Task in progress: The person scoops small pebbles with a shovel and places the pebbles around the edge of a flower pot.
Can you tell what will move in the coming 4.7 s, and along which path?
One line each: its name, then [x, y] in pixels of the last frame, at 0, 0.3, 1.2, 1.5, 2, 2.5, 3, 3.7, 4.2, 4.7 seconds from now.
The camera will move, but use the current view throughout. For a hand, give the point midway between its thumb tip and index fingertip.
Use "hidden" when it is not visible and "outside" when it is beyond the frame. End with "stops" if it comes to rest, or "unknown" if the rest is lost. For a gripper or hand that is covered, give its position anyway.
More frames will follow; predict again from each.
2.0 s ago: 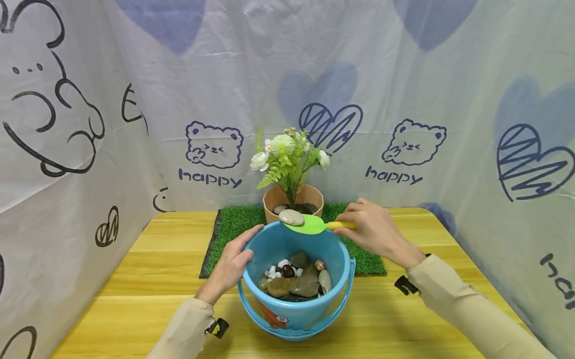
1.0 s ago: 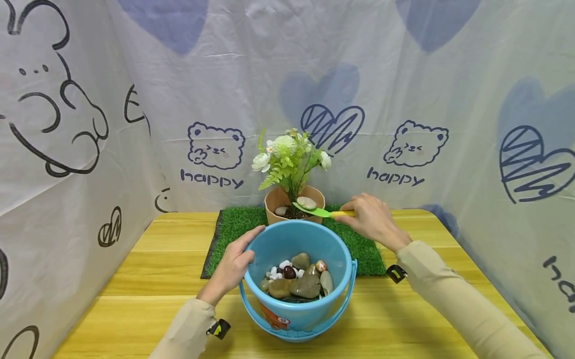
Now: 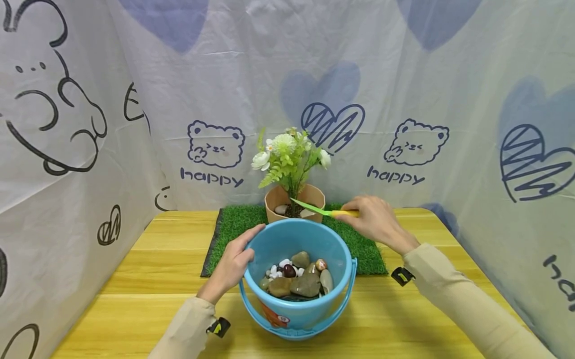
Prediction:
green toy shovel with yellow handle: [321, 211] [320, 221] [313, 243] [311, 250] [313, 255] [315, 263] [312, 265] [309, 262] [311, 260] [307, 250]
rounded gray-brown pebble: [300, 258] [300, 258] [300, 258] [300, 258] [300, 258] [300, 258] [302, 258] [301, 256] [299, 255] [284, 246]
right hand: [332, 215] [331, 222] [326, 240] [324, 245] [321, 250] [324, 255] [322, 256] [316, 253] [324, 251] [326, 250]

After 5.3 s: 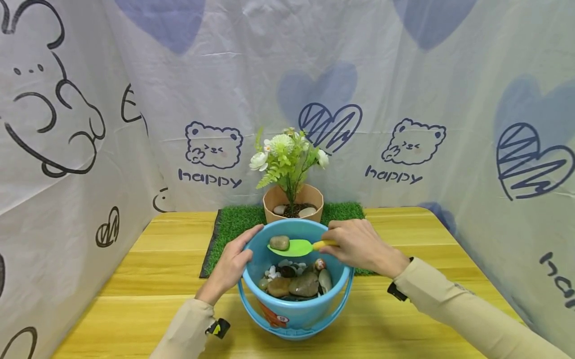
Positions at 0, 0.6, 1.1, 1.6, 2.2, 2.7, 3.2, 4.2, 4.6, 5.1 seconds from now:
green toy shovel with yellow handle: [304, 247] [302, 243] [307, 238] [316, 220] [324, 208] [323, 203] [322, 199] [324, 205] [323, 210] [317, 218]
rounded gray-brown pebble: [279, 242] [276, 237] [281, 231] [292, 211] [304, 200] [306, 196] hidden hidden hidden hidden
right hand: [321, 248] [317, 242] [322, 237] [329, 221] [334, 210] [330, 205] [330, 203] [332, 209] [333, 214] [328, 220]

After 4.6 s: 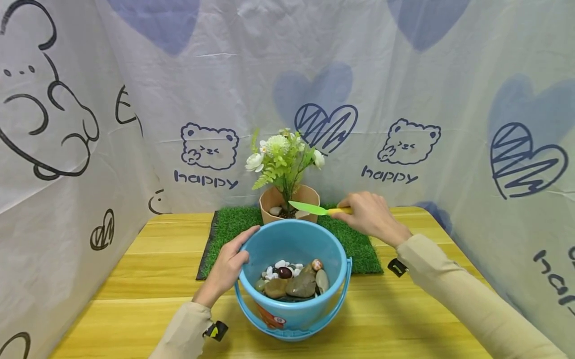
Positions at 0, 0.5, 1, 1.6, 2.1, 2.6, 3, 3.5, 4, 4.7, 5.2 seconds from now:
green toy shovel with yellow handle: [319, 210] [313, 218] [308, 225] [304, 248] [306, 270] [304, 266] [306, 262] [304, 265] [306, 262] [302, 251] [298, 245]
glossy dark red pebble: [284, 272] [284, 272] [284, 272] [284, 272] [284, 272] [286, 264] [292, 259] [293, 260] [293, 257] [279, 246] [270, 239]
right hand: [329, 214] [324, 220] [320, 226] [317, 242] [323, 255] [320, 254] [320, 250] [313, 252] [316, 250] [321, 251] [313, 244]

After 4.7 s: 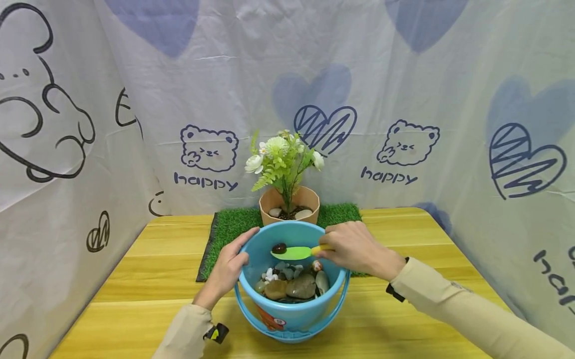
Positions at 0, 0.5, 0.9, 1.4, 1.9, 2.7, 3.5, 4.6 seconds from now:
green toy shovel with yellow handle: [302, 252] [298, 247] [299, 245] [301, 240] [301, 223] [303, 205] stops
glossy dark red pebble: [279, 248] [270, 241] [270, 239] [273, 233] [282, 218] [287, 202] [284, 203] hidden
right hand: [322, 252] [314, 245] [313, 243] [316, 240] [316, 223] [313, 207] stops

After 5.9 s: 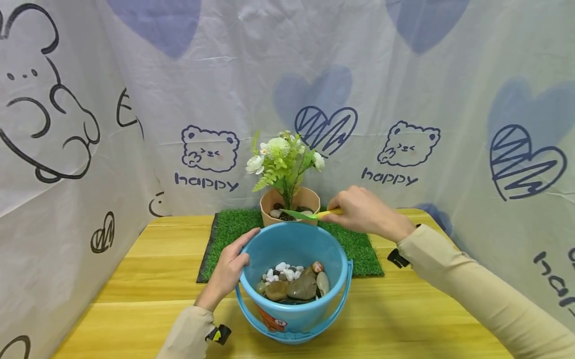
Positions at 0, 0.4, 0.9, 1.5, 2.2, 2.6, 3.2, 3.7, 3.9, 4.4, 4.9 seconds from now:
green toy shovel with yellow handle: [309, 216] [314, 226] [321, 254] [324, 266] [319, 269] [318, 269] [319, 274] [317, 273] [316, 268] [313, 260] [314, 252]
oval gray-beige pebble: [323, 283] [323, 283] [323, 283] hidden hidden hidden hidden hidden [309, 259] [306, 254] [297, 249]
right hand: [328, 220] [330, 228] [329, 245] [329, 248] [314, 247] [313, 251] [312, 257] [314, 248] [316, 251] [320, 252] [327, 250]

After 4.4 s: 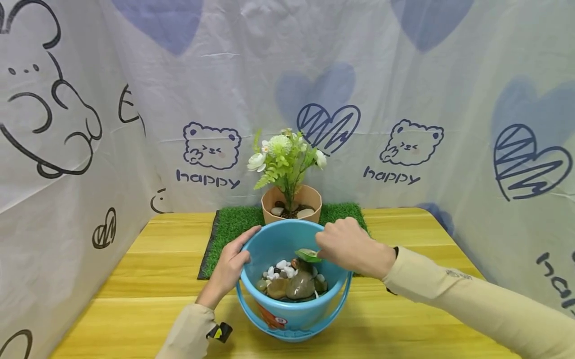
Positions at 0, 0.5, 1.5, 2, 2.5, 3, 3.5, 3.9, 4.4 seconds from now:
green toy shovel with yellow handle: [314, 258] [315, 251] [307, 242] [307, 239] [309, 229] [310, 217] [311, 204] [309, 207] [302, 211]
oval gray-beige pebble: [307, 252] [299, 247] [284, 238] [283, 235] [285, 222] [287, 211] [291, 198] [289, 201] [283, 207]
right hand: [321, 250] [328, 249] [321, 240] [322, 236] [323, 227] [324, 217] [322, 206] [320, 207] [316, 210]

